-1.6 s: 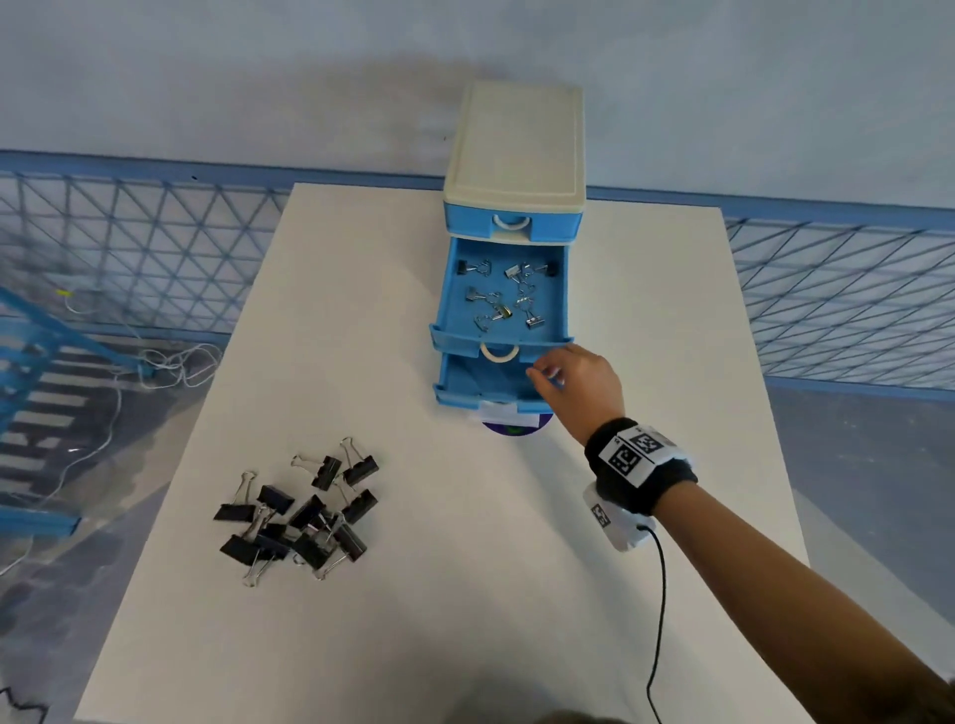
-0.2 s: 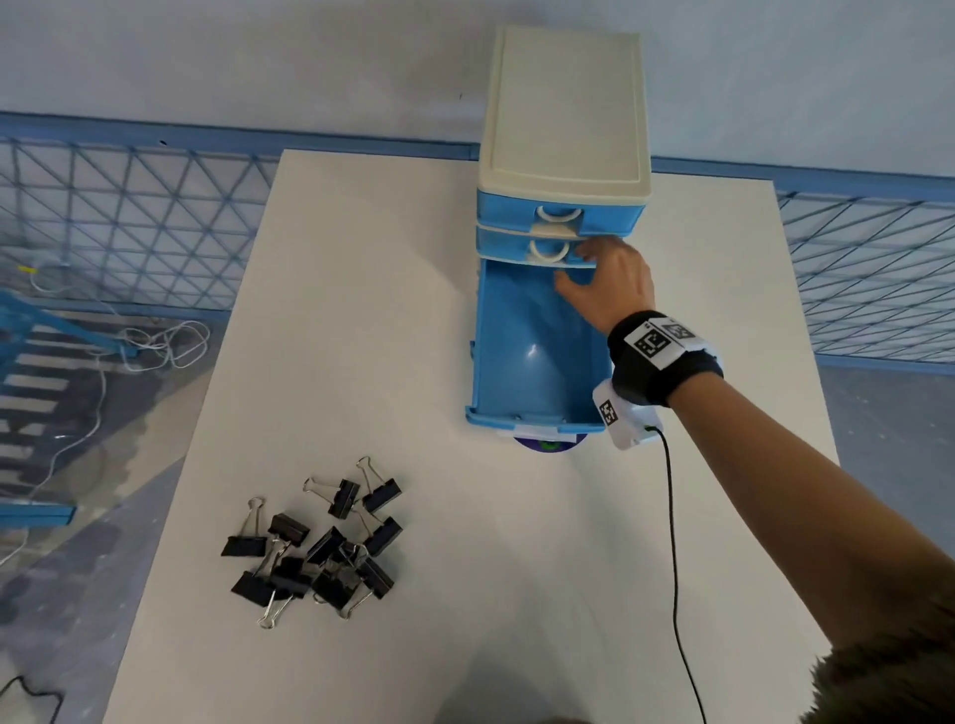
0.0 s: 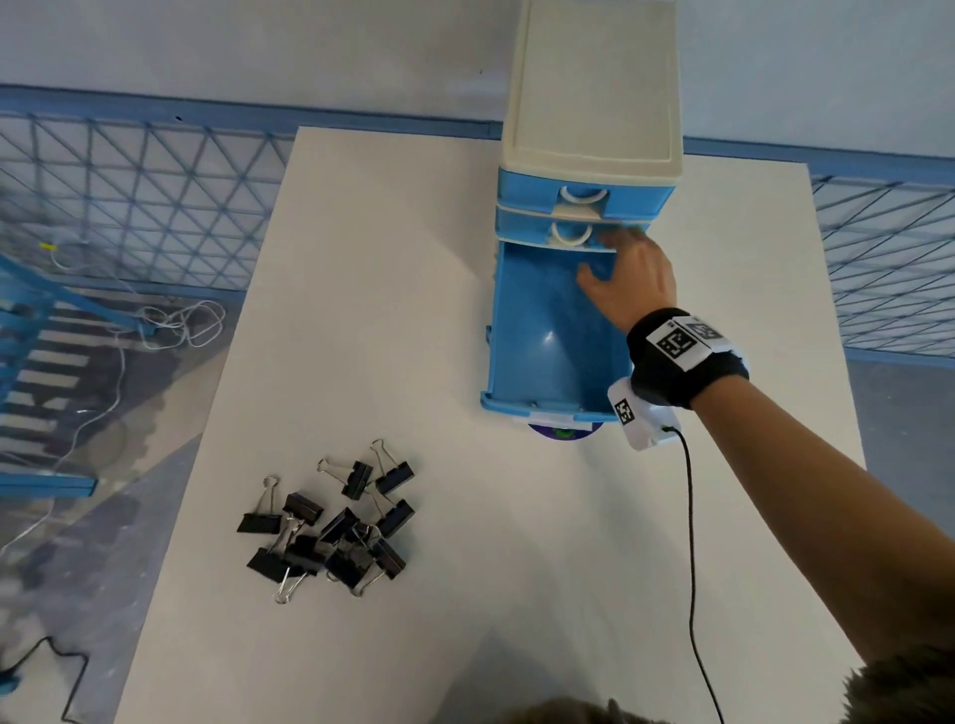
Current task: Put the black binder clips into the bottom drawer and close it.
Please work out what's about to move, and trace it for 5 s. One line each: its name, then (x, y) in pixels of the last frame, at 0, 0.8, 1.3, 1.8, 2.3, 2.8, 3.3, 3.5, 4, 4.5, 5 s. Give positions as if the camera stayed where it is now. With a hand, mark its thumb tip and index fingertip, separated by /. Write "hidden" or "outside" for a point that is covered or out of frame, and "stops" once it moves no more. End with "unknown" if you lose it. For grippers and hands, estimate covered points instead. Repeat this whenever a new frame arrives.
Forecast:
black binder clip: (346, 569) (346, 569) (346, 569) (375, 572) (471, 446) (526, 290) (520, 299) stops
black binder clip: (386, 558) (386, 558) (386, 558) (414, 563) (579, 407) (604, 288) (594, 293) stops
black binder clip: (394, 518) (394, 518) (394, 518) (394, 518) (394, 518) (394, 518) (394, 518) (394, 518) (412, 518) (404, 471) hidden
black binder clip: (363, 537) (363, 537) (363, 537) hidden hidden hidden hidden hidden (363, 543) (328, 515) (340, 486)

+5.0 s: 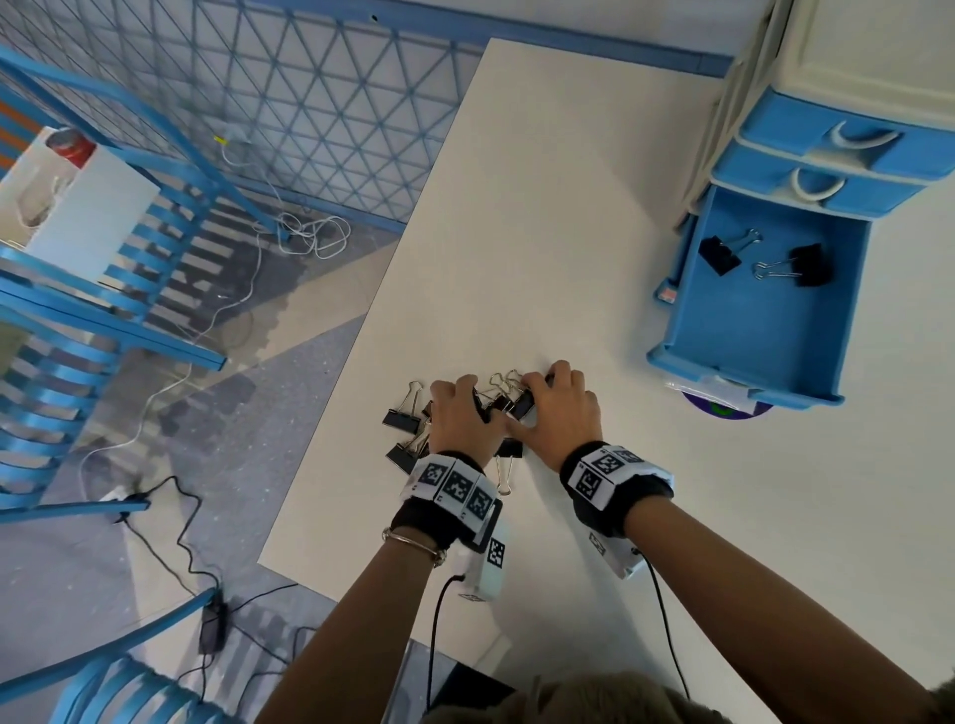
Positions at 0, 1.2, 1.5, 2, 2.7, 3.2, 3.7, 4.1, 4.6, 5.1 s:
black binder clip: hidden (627, 388) (810, 318) (787, 307) (790, 309) (790, 309) (790, 309) (790, 309) (790, 309) hidden
black binder clip: (522, 403) (610, 383) (793, 312) (768, 312) stops
black binder clip: (498, 405) (547, 362) (724, 315) stops
black binder clip: (479, 406) (528, 367) (720, 320) (709, 308) (695, 293) stops
black binder clip: (509, 448) (509, 448) (509, 448) (509, 448) (498, 451) (510, 461) (445, 416) (454, 414) (465, 413) (655, 368)
black binder clip: (439, 415) (439, 415) (439, 415) (439, 415) (439, 415) (439, 415) (430, 411) (429, 416) (462, 407) (644, 356)
black binder clip: (401, 457) (401, 457) (401, 457) (401, 457) (401, 457) (401, 457) (403, 457) (410, 463) (402, 481) (539, 390)
black binder clip: (437, 457) (437, 457) (437, 457) (437, 457) (437, 457) (465, 465) stops
left hand: (495, 410)/(474, 378) (558, 383)/(550, 352) (737, 335)/(735, 298) (708, 320)/(728, 267) (437, 490)/(422, 440) (468, 481)/(464, 451) (408, 469)/(405, 444) (413, 476)/(406, 445) (410, 490)/(403, 461) (554, 412)/(555, 377)
right hand: (501, 415)/(528, 383) (598, 399)/(607, 378) (786, 327)/(800, 306) (777, 322)/(794, 265) (489, 505)/(492, 437) (509, 475)/(506, 453) (441, 431)/(440, 408) (431, 434)/(414, 403) (470, 422)/(452, 398) (646, 379)/(645, 369)

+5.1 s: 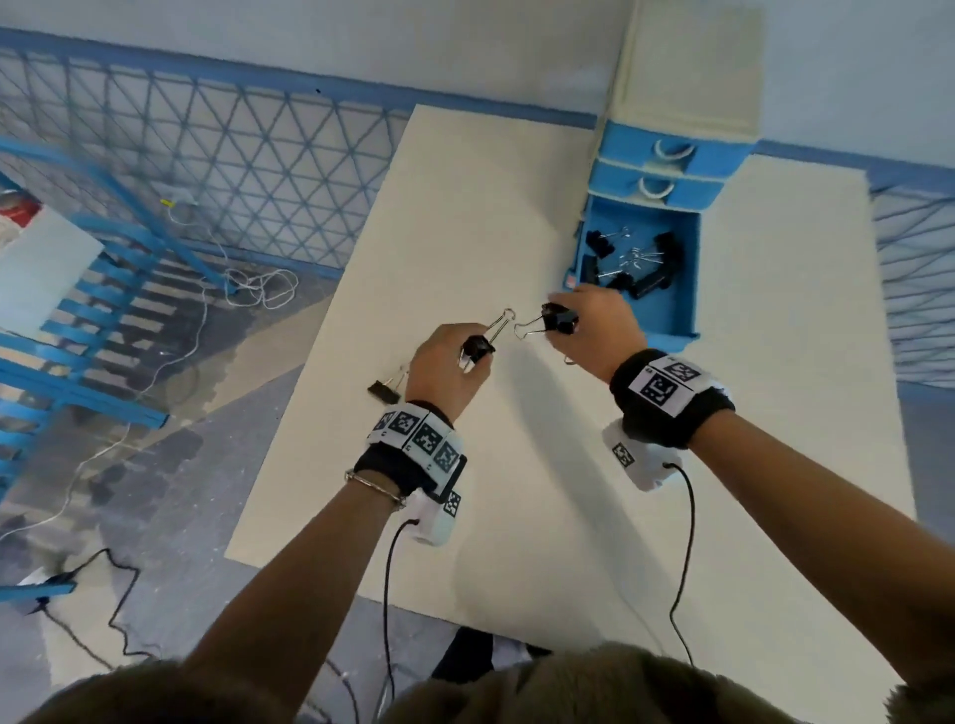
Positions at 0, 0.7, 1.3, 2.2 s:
black binder clip: (563, 321) (681, 239) hidden hidden
black binder clip: (554, 313) (671, 237) hidden hidden
black binder clip: (476, 348) (623, 247) hidden hidden
black binder clip: (417, 437) (417, 437) (417, 437) (535, 366)
black binder clip: (384, 391) (384, 391) (393, 393) (467, 384)
left hand: (488, 360)/(487, 333) (625, 262)/(621, 221) (384, 404)/(389, 364) (473, 390)/(485, 378)
right hand: (554, 323)/(553, 319) (665, 254)/(676, 225) (459, 415)/(456, 372) (531, 377)/(535, 348)

